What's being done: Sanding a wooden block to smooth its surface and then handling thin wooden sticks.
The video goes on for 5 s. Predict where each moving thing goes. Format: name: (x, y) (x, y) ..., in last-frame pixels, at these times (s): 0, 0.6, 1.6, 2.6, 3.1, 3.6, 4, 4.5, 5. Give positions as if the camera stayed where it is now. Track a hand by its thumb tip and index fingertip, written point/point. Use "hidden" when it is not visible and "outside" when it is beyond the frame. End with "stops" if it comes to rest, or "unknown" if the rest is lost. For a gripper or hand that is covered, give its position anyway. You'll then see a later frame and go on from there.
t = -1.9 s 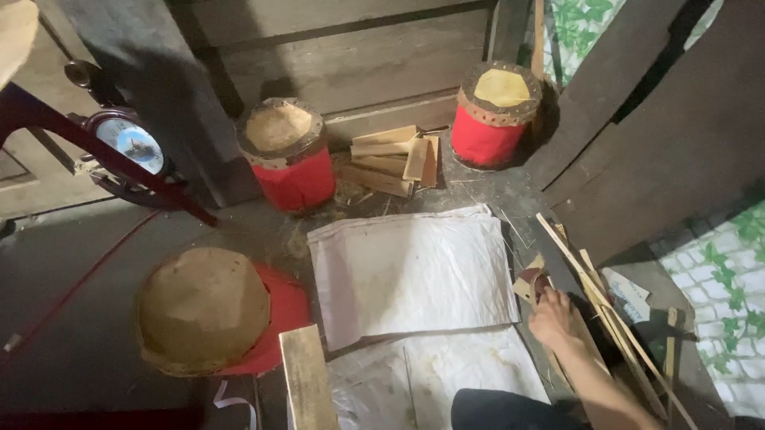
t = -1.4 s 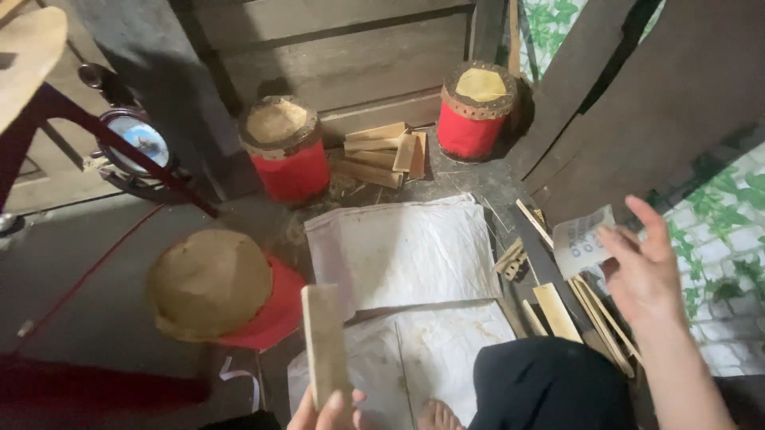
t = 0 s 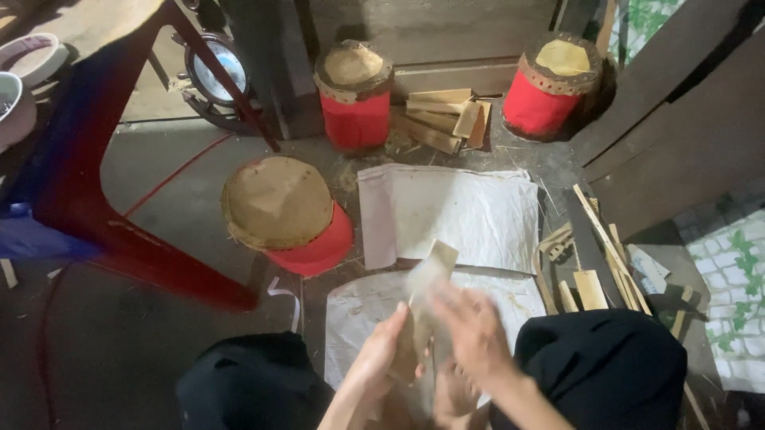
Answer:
flat wooden slat: (423, 305) (415, 310) (417, 300) (424, 298) (436, 296) (418, 298) (426, 290) (432, 295) (417, 285)
piece of sandpaper: (428, 278) (417, 303) (414, 304) (445, 254) (476, 245) (424, 272) (419, 287) (501, 239) (450, 284)
left hand: (405, 300)/(430, 335) (401, 309)/(414, 316) (403, 307)/(415, 309) (421, 325)/(427, 295) (419, 334)/(434, 297) (403, 339)/(414, 299) (402, 341)/(420, 310) (408, 339)/(425, 296) (410, 301)/(406, 288)
right hand: (453, 321)/(430, 295) (437, 334)/(408, 320) (428, 328)/(406, 321) (452, 288)/(435, 271) (476, 271)/(465, 251) (446, 311)/(424, 292) (432, 323)/(408, 310) (505, 261)/(512, 226) (444, 295)/(424, 292)

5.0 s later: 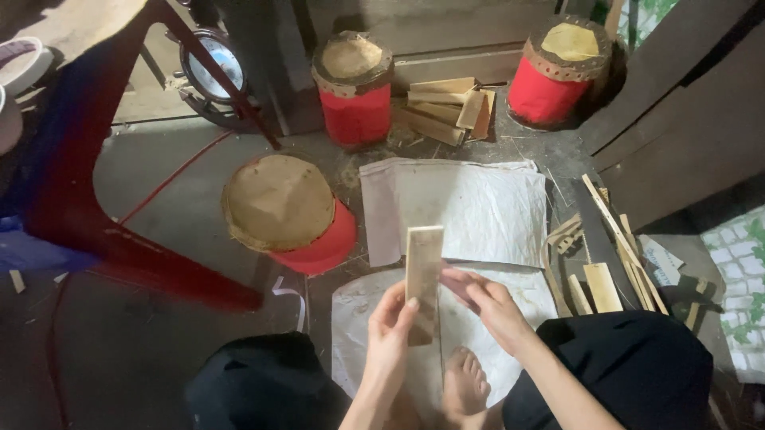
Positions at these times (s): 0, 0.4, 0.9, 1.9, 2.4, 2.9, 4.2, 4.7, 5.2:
flat wooden slat: (422, 284) (431, 293) (432, 286) (427, 268) (426, 277) (433, 268) (449, 269) (451, 284) (433, 277)
piece of sandpaper: (455, 282) (464, 266) (500, 230) (419, 282) (464, 229) (443, 236) (529, 214) (473, 266) (490, 221)
left hand: (415, 301)/(411, 287) (392, 291)/(401, 289) (410, 302)/(422, 292) (401, 300)/(413, 280) (404, 301)/(417, 282) (405, 300)/(419, 278) (405, 308)/(423, 278) (451, 351)/(449, 293) (427, 314)/(425, 285)
right hand: (450, 294)/(429, 290) (468, 296)/(468, 290) (503, 262)/(504, 227) (452, 301)/(425, 286) (478, 260)/(459, 241) (475, 261)/(452, 241) (538, 229)/(544, 190) (480, 252)/(469, 248) (502, 245)/(500, 219)

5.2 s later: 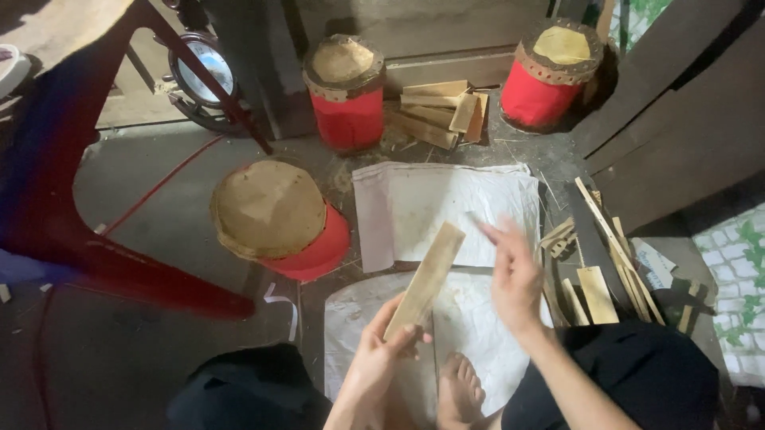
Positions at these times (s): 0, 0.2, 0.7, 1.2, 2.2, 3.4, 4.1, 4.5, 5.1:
flat wooden slat: (426, 284) (422, 275) (423, 274) (424, 274) (444, 324) (427, 279) (422, 266) (424, 269) (429, 274)
piece of sandpaper: (483, 228) (404, 290) (410, 275) (419, 259) (450, 311) (442, 240) (409, 291) (419, 268) (416, 280)
left hand: (419, 323)/(417, 292) (411, 321)/(413, 295) (409, 320)/(411, 290) (410, 321)/(412, 290) (417, 316)/(400, 284) (410, 317)/(406, 285) (397, 311)/(401, 288) (398, 314)/(405, 292) (399, 315)/(412, 297)
right hand: (494, 252)/(493, 226) (431, 322)/(404, 311) (437, 298)/(418, 282) (443, 289)/(424, 274) (439, 309)/(439, 318) (454, 267)/(441, 246) (426, 303)/(412, 291) (444, 291)/(428, 277) (441, 293)/(430, 275)

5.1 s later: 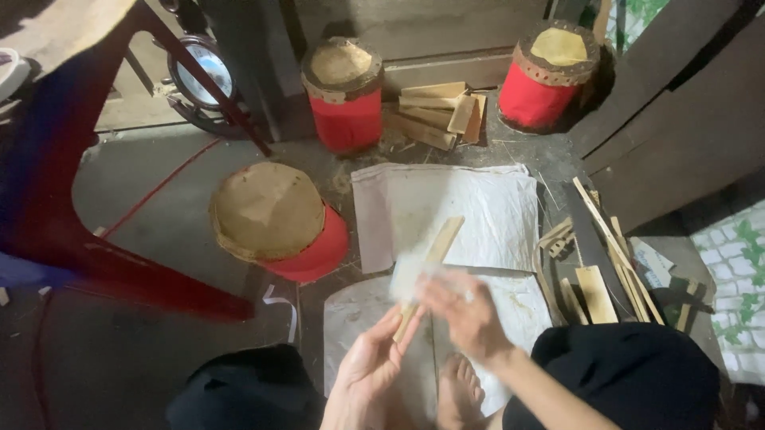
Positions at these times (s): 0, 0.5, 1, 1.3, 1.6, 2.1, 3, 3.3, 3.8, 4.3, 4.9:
piece of sandpaper: (416, 281) (517, 220) (430, 250) (437, 257) (440, 255) (436, 253) (429, 262) (420, 283) (424, 284) (426, 279) (493, 240)
left hand: (399, 316)/(412, 298) (409, 319)/(409, 291) (419, 327)/(416, 296) (419, 332)/(416, 300) (415, 331)/(415, 299) (411, 325)/(413, 289) (409, 324)/(413, 292) stops
right hand: (440, 294)/(430, 276) (521, 239)/(527, 219) (457, 274)/(438, 257) (459, 281)/(441, 262) (462, 285)/(437, 254) (455, 284)/(432, 261) (457, 279)/(424, 265) (448, 306)/(414, 288) (450, 311)/(419, 293) (449, 302)/(426, 283) (488, 260)/(492, 239)

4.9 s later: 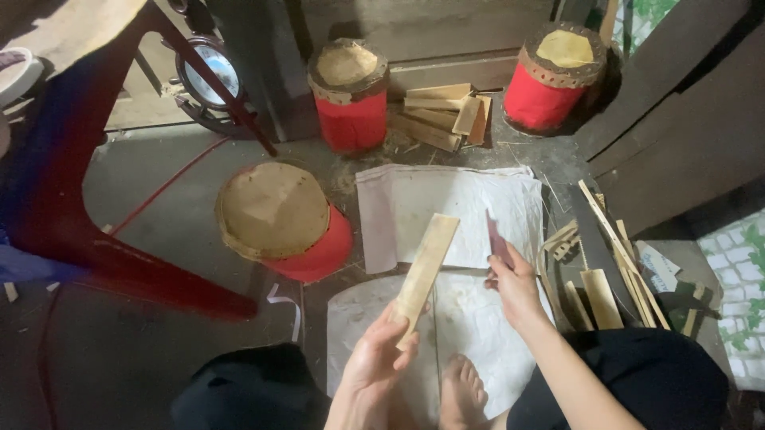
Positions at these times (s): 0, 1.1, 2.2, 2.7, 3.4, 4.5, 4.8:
flat wooden slat: (424, 278) (446, 310) hidden hidden (412, 294) (417, 289) (438, 278)
piece of sandpaper: (496, 239) (463, 257) hidden hidden (470, 233) (505, 245) (470, 251)
left hand: (409, 318)/(422, 292) (425, 324)/(426, 303) unknown
right hand: (491, 259)/(495, 239) (453, 273)/(451, 269) unknown

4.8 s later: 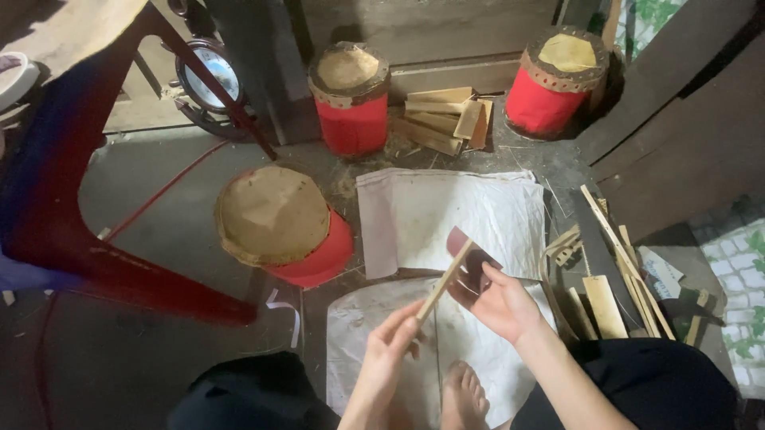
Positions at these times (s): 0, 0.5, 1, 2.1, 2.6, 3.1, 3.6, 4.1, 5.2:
flat wooden slat: (442, 284) (440, 312) (422, 305) (431, 302) (457, 320) (431, 298) (427, 293) (436, 280) (415, 322)
piece of sandpaper: (475, 257) (496, 244) (477, 237) (456, 278) (454, 291) (468, 244) (471, 235) (529, 229) (443, 261)
left hand: (415, 319)/(426, 302) (420, 325)/(428, 310) (403, 318)/(423, 308) (423, 333)/(424, 305) (399, 311)/(389, 294) (391, 309)/(397, 299) (402, 319)/(404, 296) (396, 318)/(399, 296) (414, 320)/(426, 316)
right hand: (481, 265)/(466, 257) (489, 260)/(477, 254) (492, 273)/(476, 247) (449, 285)/(436, 282) (446, 307)/(434, 298) (473, 269)/(475, 268) (475, 268)/(457, 248) (527, 244)/(517, 250) (457, 294)/(442, 277)

